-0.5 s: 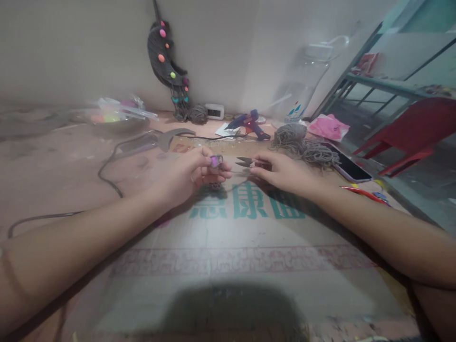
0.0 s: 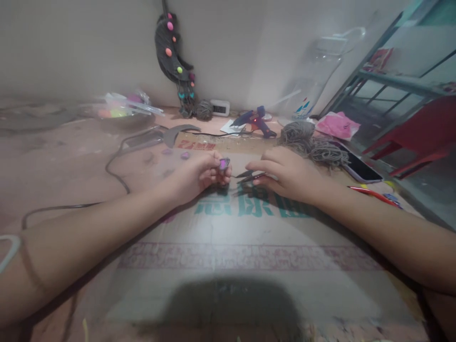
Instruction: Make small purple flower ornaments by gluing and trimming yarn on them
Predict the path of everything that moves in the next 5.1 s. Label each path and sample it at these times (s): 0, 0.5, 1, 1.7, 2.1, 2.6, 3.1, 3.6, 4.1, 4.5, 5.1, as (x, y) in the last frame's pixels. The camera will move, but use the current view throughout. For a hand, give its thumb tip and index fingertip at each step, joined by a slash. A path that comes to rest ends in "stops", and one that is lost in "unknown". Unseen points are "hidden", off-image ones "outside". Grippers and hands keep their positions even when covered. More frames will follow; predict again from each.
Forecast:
small metal thread snips: (250, 176) (245, 176) (249, 195) (249, 167) (248, 170) (249, 171) (269, 137) (253, 153) stops
purple flower ornament with gray yarn tail: (224, 164) (224, 164) (222, 160) (234, 174) (235, 175) (235, 176) (238, 175) (241, 176) (241, 177) (236, 172) (237, 173)
left hand: (224, 166)/(221, 168) (223, 167)/(221, 170) (222, 163)/(219, 163) (234, 173)/(229, 177) (233, 174)/(229, 178) (233, 175)/(229, 180) (233, 176)/(230, 179) (234, 180)/(235, 180) (232, 178)/(232, 180) (229, 173)/(228, 176) (230, 174)/(228, 177)
right hand: (254, 181)/(248, 170) (251, 179)/(246, 171) (255, 198)/(248, 191) (254, 176)/(249, 163) (253, 177)/(248, 166) (253, 177)/(249, 168) (270, 146)/(258, 140) (260, 164)/(246, 150) (254, 173)/(252, 173) (260, 168)/(269, 170) (253, 167)/(250, 166)

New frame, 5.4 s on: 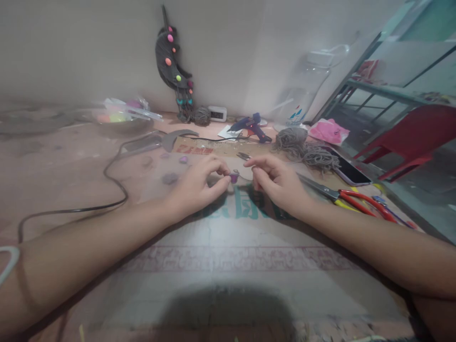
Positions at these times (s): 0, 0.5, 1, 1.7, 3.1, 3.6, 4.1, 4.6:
left hand: (227, 178)/(226, 181) (228, 177)/(226, 180) (234, 182)/(232, 179) (235, 179)/(229, 183) (236, 190)/(230, 189) stops
right hand: (254, 170)/(245, 167) (245, 175)/(245, 173) (238, 182)/(239, 190) (246, 176)/(237, 175) (241, 184)/(235, 180) (241, 186)/(239, 186) (241, 185)/(241, 186) (243, 182)/(239, 171)

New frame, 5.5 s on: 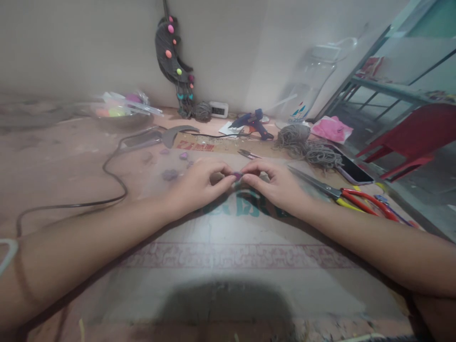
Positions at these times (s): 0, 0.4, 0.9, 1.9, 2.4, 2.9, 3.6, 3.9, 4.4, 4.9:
purple flower ornament with gray yarn tail: (237, 176) (237, 178) (238, 178) (252, 160) (254, 156) (246, 165) (244, 166) stops
small purple petal piece: (184, 156) (184, 156) (184, 156) (184, 156) (184, 156) (184, 156) (184, 156) (184, 154) (192, 145) hidden
left hand: (235, 179)/(231, 183) (234, 180)/(230, 184) (238, 178)/(234, 181) (223, 160)/(219, 164) (220, 156)/(218, 155) (229, 171)/(233, 168) (182, 149)/(184, 152) (187, 158)/(188, 153) (191, 142)/(196, 140) (245, 168)/(246, 170)
right hand: (242, 176)/(239, 176) (243, 176)/(240, 180) (241, 177)/(243, 182) (255, 159)/(256, 162) (256, 156)/(260, 160) (249, 164)/(250, 167) (247, 166)/(248, 170) stops

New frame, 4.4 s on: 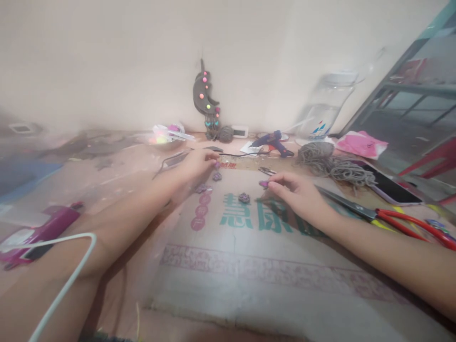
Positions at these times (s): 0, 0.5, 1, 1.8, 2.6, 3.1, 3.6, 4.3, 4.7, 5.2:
small metal thread snips: (269, 171) (269, 171) (269, 171) (270, 172) (298, 151) (336, 134) (269, 184) stops
purple flower ornament with gray yarn tail: (264, 184) (265, 186) (256, 178) (254, 176) (251, 174) (242, 165) (247, 169) (254, 177) stops
left hand: (216, 162)/(220, 159) (265, 185)/(266, 187) (258, 180)/(255, 183) (254, 175)/(247, 188) (251, 174)/(245, 185) (242, 165)/(239, 177) (247, 168)/(243, 180) (256, 177)/(247, 185) stops
right hand: (267, 183)/(268, 188) (267, 186)/(268, 189) (261, 192)/(257, 187) (280, 175)/(271, 172) (304, 153)/(289, 162) (342, 126)/(324, 138) (275, 178)/(264, 192) (269, 183)/(262, 194) stops

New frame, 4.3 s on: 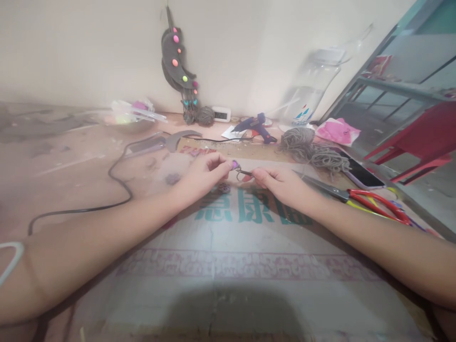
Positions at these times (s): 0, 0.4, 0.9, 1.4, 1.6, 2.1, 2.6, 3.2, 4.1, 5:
small metal thread snips: (248, 173) (248, 173) (249, 174) (249, 174) (249, 175) (258, 164) (252, 158) stops
purple flower ornament with gray yarn tail: (234, 164) (235, 166) (235, 167) (235, 167) (236, 167) (234, 164) (244, 175) (248, 174) (245, 175) (251, 167)
left hand: (237, 164)/(227, 174) (237, 166)/(228, 175) (236, 166)/(227, 177) (236, 166)/(226, 177) (237, 167)/(227, 176) (235, 164)/(224, 175) (244, 176)/(235, 183) (233, 165)/(236, 175) (244, 181)/(242, 183) (234, 166)/(231, 179)
right hand: (251, 171)/(244, 183) (252, 171)/(245, 183) (252, 171)/(245, 182) (251, 172)/(246, 184) (251, 174)/(245, 185) (261, 160)/(250, 166) (250, 170)/(247, 175) (249, 170)/(250, 175) (247, 171)/(247, 176) (254, 163)/(252, 168)

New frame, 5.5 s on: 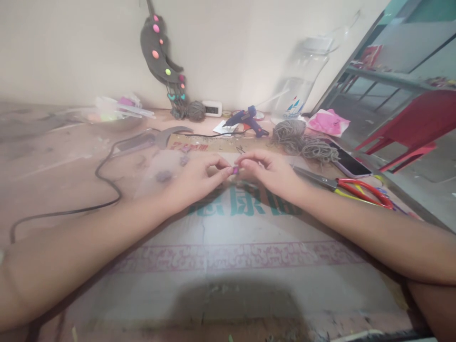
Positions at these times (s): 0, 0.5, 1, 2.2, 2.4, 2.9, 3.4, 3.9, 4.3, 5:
small metal thread snips: (242, 151) (246, 152) (267, 125) (237, 164) stops
purple flower ornament with gray yarn tail: (236, 170) (228, 162) (223, 157) (222, 155) (224, 157) stops
left hand: (234, 169)/(229, 176) (227, 160)/(222, 169) (223, 154)/(217, 165) (221, 151)/(214, 164) (223, 154)/(217, 165) stops
right hand: (241, 161)/(238, 163) (257, 159)/(245, 153) (272, 134)/(271, 135) (242, 166)/(236, 172) stops

